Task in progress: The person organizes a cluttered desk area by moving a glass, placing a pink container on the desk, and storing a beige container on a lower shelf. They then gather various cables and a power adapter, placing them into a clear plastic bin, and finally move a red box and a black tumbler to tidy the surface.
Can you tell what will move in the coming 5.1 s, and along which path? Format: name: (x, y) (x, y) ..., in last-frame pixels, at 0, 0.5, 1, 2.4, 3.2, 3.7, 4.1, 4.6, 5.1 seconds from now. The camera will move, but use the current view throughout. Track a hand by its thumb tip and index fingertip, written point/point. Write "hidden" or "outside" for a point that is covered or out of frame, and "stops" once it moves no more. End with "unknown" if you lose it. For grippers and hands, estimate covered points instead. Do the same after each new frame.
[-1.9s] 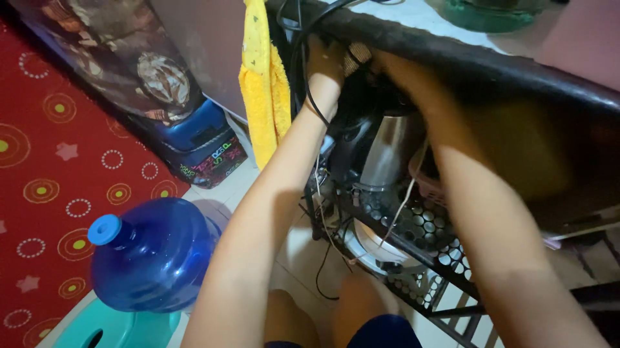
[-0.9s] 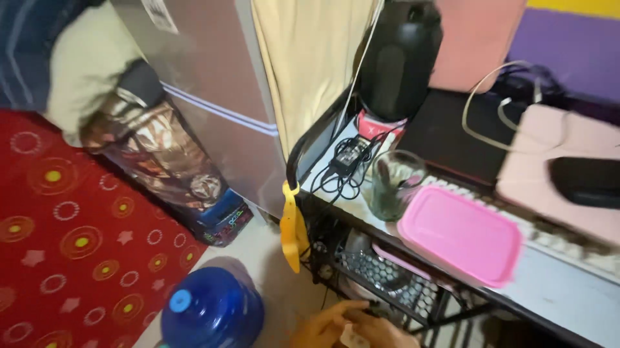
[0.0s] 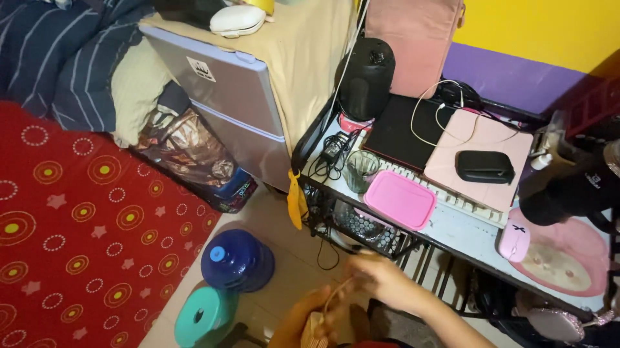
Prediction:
pink glitter charger with cable: (316, 329) (314, 303) (326, 280) (375, 224) (434, 210) (417, 195) (424, 209) (418, 190) (437, 169)
left hand: (321, 297)/(339, 298) (330, 274)/(350, 258) (334, 241)/(347, 227) (404, 180)/(399, 185) (458, 181)/(468, 189) (426, 165)/(441, 168) (440, 176)/(447, 188) (443, 159)/(433, 178) (443, 148)/(436, 161)
right hand: (353, 284)/(345, 269) (373, 319)/(373, 310) (374, 299)/(375, 295) (513, 222)/(510, 215) (464, 253)/(464, 244) (454, 225)/(459, 220) (464, 191)/(466, 183) (451, 179)/(445, 178) (474, 165)/(474, 158)

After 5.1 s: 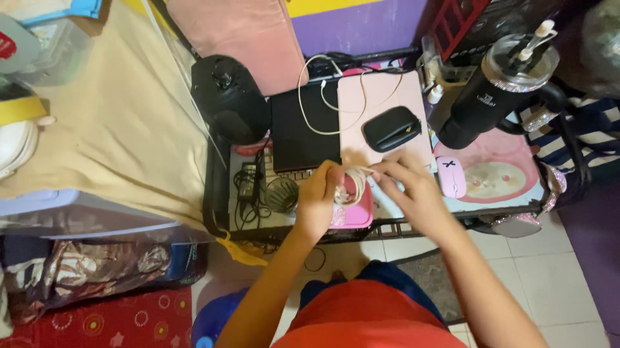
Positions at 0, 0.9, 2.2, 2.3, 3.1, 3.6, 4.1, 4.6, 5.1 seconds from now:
pink glitter charger with cable: (346, 196) (382, 166) (494, 173) (504, 172) (380, 75) (390, 83) stops
cream charging cable: (332, 95) (332, 95) (332, 95) (331, 93) (255, 175) (352, 128) (335, 97) (439, 149) (270, 230)
left hand: (339, 168)/(341, 177) (384, 149)/(379, 140) (360, 122)/(365, 105) (349, 124)/(353, 106) (221, 115)/(220, 112) (361, 100)/(373, 96) (224, 190)/(238, 208) (277, 254)/(298, 250) (238, 246)/(251, 238)
right hand: (377, 177)/(373, 168) (379, 165)/(374, 152) (514, 169)/(515, 160) (524, 169)/(524, 160) (388, 81)/(382, 62) (376, 106)/(359, 44) outside (448, 62)/(428, 65) (331, 174)/(324, 184)

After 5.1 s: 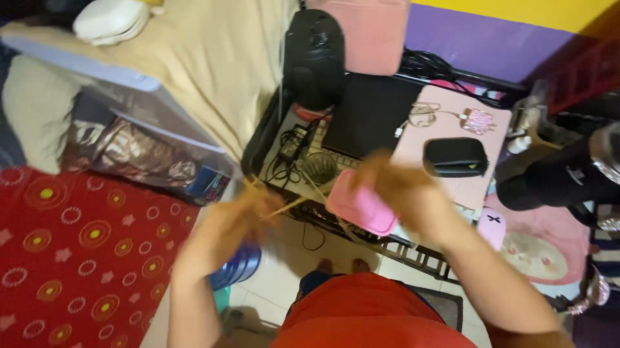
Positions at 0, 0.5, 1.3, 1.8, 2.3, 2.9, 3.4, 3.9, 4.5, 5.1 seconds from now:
cream charging cable: (286, 206) (273, 142) (327, 142) (383, 166) (418, 193) (435, 191) (441, 211) (468, 187) (460, 127) (424, 130)
left hand: (253, 211)/(268, 209) (255, 138)/(264, 129) (284, 141)/(323, 140) (381, 181)/(383, 172) (407, 203)/(406, 198) (441, 207)/(450, 193) (436, 219)/(429, 212) (447, 170)/(455, 184) (442, 120)/(457, 102) (415, 124)/(418, 112)
right hand: (368, 192)/(357, 197) (290, 146)/(287, 139) (427, 89)/(425, 88) (423, 205)/(416, 197) (424, 244)/(417, 231) (426, 214)/(453, 202) (424, 224)/(445, 197) (453, 188)/(477, 165) (468, 120)/(473, 110) (469, 124)/(476, 104)

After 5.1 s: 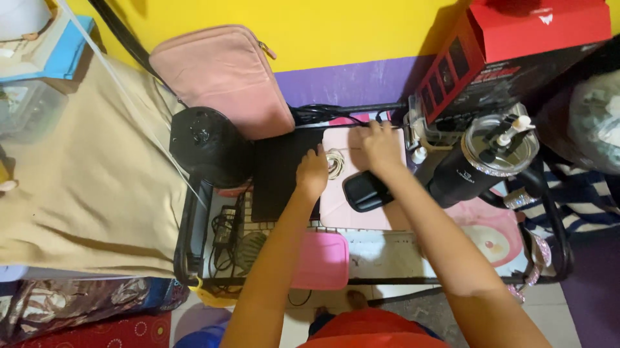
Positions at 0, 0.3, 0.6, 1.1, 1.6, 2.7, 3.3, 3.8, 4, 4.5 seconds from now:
pink glitter charger with cable: (373, 143) (358, 147) (348, 154) (346, 151) (324, 164) (369, 210) (339, 207) (336, 213) (336, 215) (362, 186)
cream charging cable: (333, 163) (329, 154) (333, 145) (334, 150) (306, 164) (352, 208) (320, 207) (318, 212) (318, 215) (343, 183)
black tumbler with handle: (479, 164) (479, 164) (479, 164) (479, 164) (479, 164) (556, 235) (566, 240) stops
left hand: (323, 161)/(321, 149) (324, 155)/(319, 154) (326, 145)/(326, 151) (331, 145)/(332, 142) (323, 177)/(325, 159) (355, 206)/(366, 201) (327, 214)/(334, 200) (326, 218)/(333, 203) (320, 214)/(332, 204) (347, 184)/(353, 167)
right hand: (364, 147)/(360, 128) (359, 141)/(363, 133) (349, 145)/(351, 145) (353, 150)/(346, 145) (530, 178)/(550, 174) (618, 282)/outside (546, 142)/outside (569, 174)/(617, 152) (569, 176)/(616, 156) (593, 87)/outside

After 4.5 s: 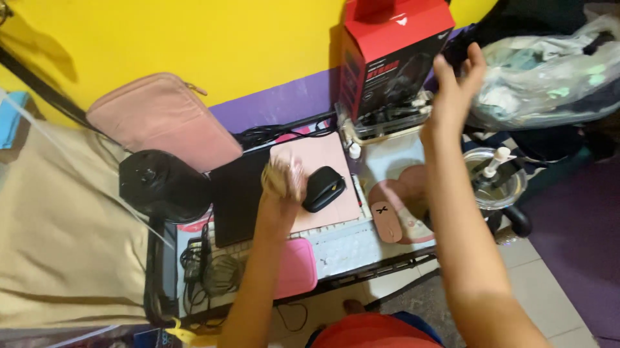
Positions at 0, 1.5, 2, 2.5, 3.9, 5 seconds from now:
pink glitter charger with cable: (295, 179) (215, 222) (181, 249) (245, 225) (275, 246) (271, 261)
cream charging cable: (276, 179) (195, 233) (158, 271) (221, 240) (259, 252) (253, 272)
red and black headset box: (392, 56) (204, 168) (192, 170) stops
black cable bundle with white ties: (407, 108) (407, 108) (379, 119) (395, 92) (310, 209) (310, 209)
clear plastic lid with white handle: (383, 121) (383, 121) (383, 121) (383, 121) (379, 110) (307, 193)
left hand: (278, 179)/(283, 164) (207, 237)/(191, 220) (157, 268)/(153, 249) (214, 238)/(213, 223) (265, 252)/(264, 238) (253, 269)/(250, 251)
right hand: (439, 56)/(474, 40) (225, 137)/(230, 121) (389, 117)/(401, 96) (409, 98)/(416, 90) (409, 124)/(427, 114) (340, 155)/(336, 157)

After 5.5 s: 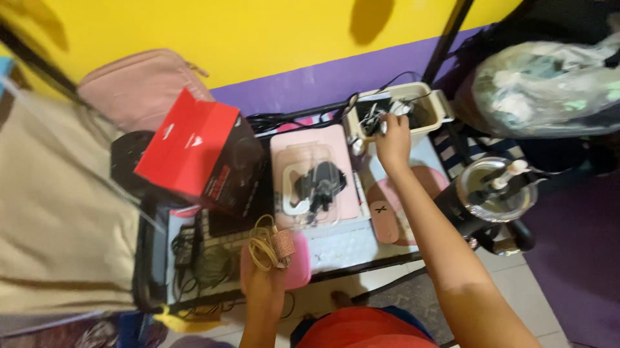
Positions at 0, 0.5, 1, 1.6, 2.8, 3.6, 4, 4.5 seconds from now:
pink glitter charger with cable: (282, 243) (305, 216) (316, 187) (322, 182) (326, 171) (404, 126) (403, 125) (402, 119)
cream charging cable: (262, 251) (284, 221) (295, 190) (302, 185) (305, 173) (406, 119) (398, 119) (394, 116)
small bottle with white cap: (357, 151) (357, 151) (361, 146) (453, 172) stops
left hand: (262, 249)/(263, 235) (289, 217)/(290, 204) (297, 186)/(298, 171) (306, 181)/(306, 167) (306, 168)/(310, 159) (397, 130)/(405, 111) (351, 108)/(353, 98) (313, 179)/(309, 171)
right hand: (376, 136)/(379, 122) (387, 144)/(386, 131) (375, 163)/(368, 149) (388, 153)/(385, 134) (365, 128)/(370, 124) (404, 129)/(413, 116) (396, 130)/(406, 116) (385, 139)/(389, 117)

